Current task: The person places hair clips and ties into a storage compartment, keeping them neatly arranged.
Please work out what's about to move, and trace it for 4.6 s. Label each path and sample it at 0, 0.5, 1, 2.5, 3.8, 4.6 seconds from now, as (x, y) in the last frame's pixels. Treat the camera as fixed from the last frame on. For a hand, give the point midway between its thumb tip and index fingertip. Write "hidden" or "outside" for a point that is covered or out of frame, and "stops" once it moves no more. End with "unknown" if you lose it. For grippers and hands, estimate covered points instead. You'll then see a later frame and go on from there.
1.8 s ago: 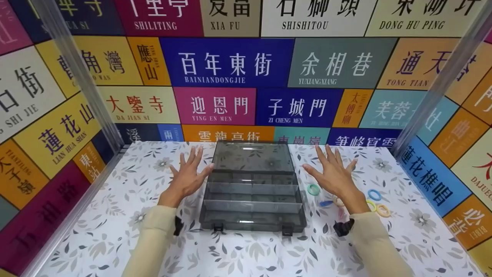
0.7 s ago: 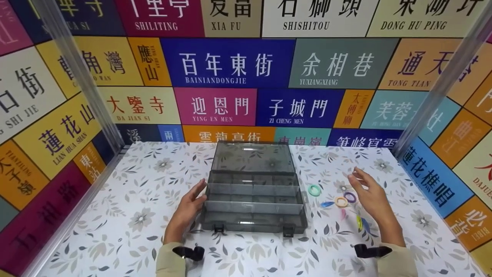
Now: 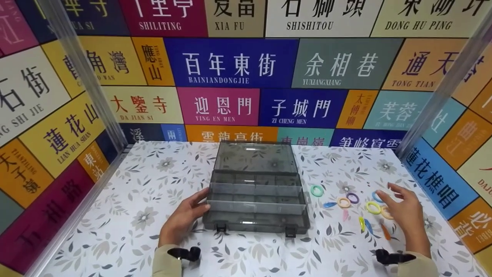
pale orange hair tie: (386, 213) (386, 213) (386, 213) (381, 198) (339, 181) (288, 162)
right hand: (388, 183) (393, 199) (392, 204) (385, 193) (340, 176) (290, 160)

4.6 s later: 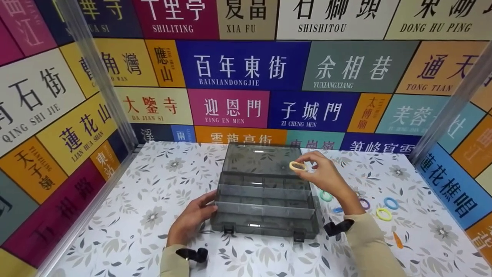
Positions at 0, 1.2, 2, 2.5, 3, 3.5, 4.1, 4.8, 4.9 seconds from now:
pale orange hair tie: (298, 166) (239, 166) (232, 176) (229, 180) (228, 181) (228, 188) stops
right hand: (299, 164) (242, 165) (235, 174) (233, 178) (232, 179) (235, 175) (249, 166) (300, 169) (308, 168)

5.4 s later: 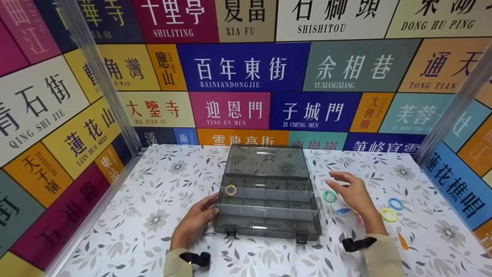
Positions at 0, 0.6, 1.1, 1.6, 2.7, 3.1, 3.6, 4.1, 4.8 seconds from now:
mint green hair tie: (330, 196) (330, 196) (330, 196) (330, 196) (331, 192) (329, 187) (317, 184) (300, 184) (264, 176)
right hand: (333, 173) (332, 185) (333, 191) (333, 193) (334, 189) (332, 183) (322, 181) (304, 182) (269, 174)

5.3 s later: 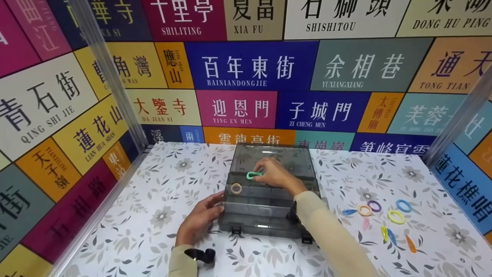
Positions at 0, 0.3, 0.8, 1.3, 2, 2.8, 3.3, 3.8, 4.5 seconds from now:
mint green hair tie: (254, 175) (248, 174) (247, 179) (247, 185) (252, 189) stops
right hand: (258, 173) (253, 173) (254, 178) (254, 181) (254, 174) (303, 175) (350, 171) (371, 182) (379, 194)

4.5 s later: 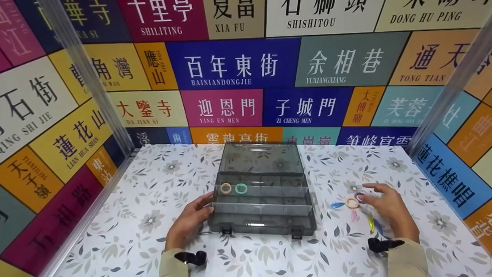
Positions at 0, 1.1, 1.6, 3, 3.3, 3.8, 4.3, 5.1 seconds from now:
purple hair tie: (361, 198) (362, 198) (362, 196) (333, 180) (323, 182) (310, 185) (295, 185) (266, 174)
right hand: (365, 186) (364, 194) (364, 193) (337, 177) (328, 180) (313, 182) (298, 182) (269, 172)

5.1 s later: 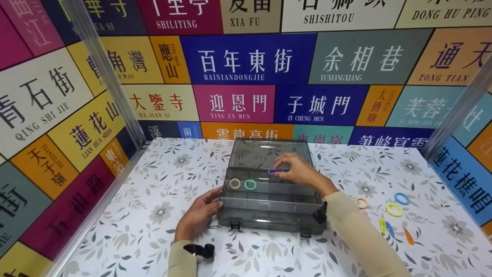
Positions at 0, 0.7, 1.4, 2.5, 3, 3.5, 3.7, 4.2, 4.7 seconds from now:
purple hair tie: (276, 171) (267, 174) (263, 179) (266, 184) stops
right hand: (280, 169) (272, 172) (270, 177) (271, 171) (283, 175) (324, 180) (347, 175) (392, 175) (401, 189)

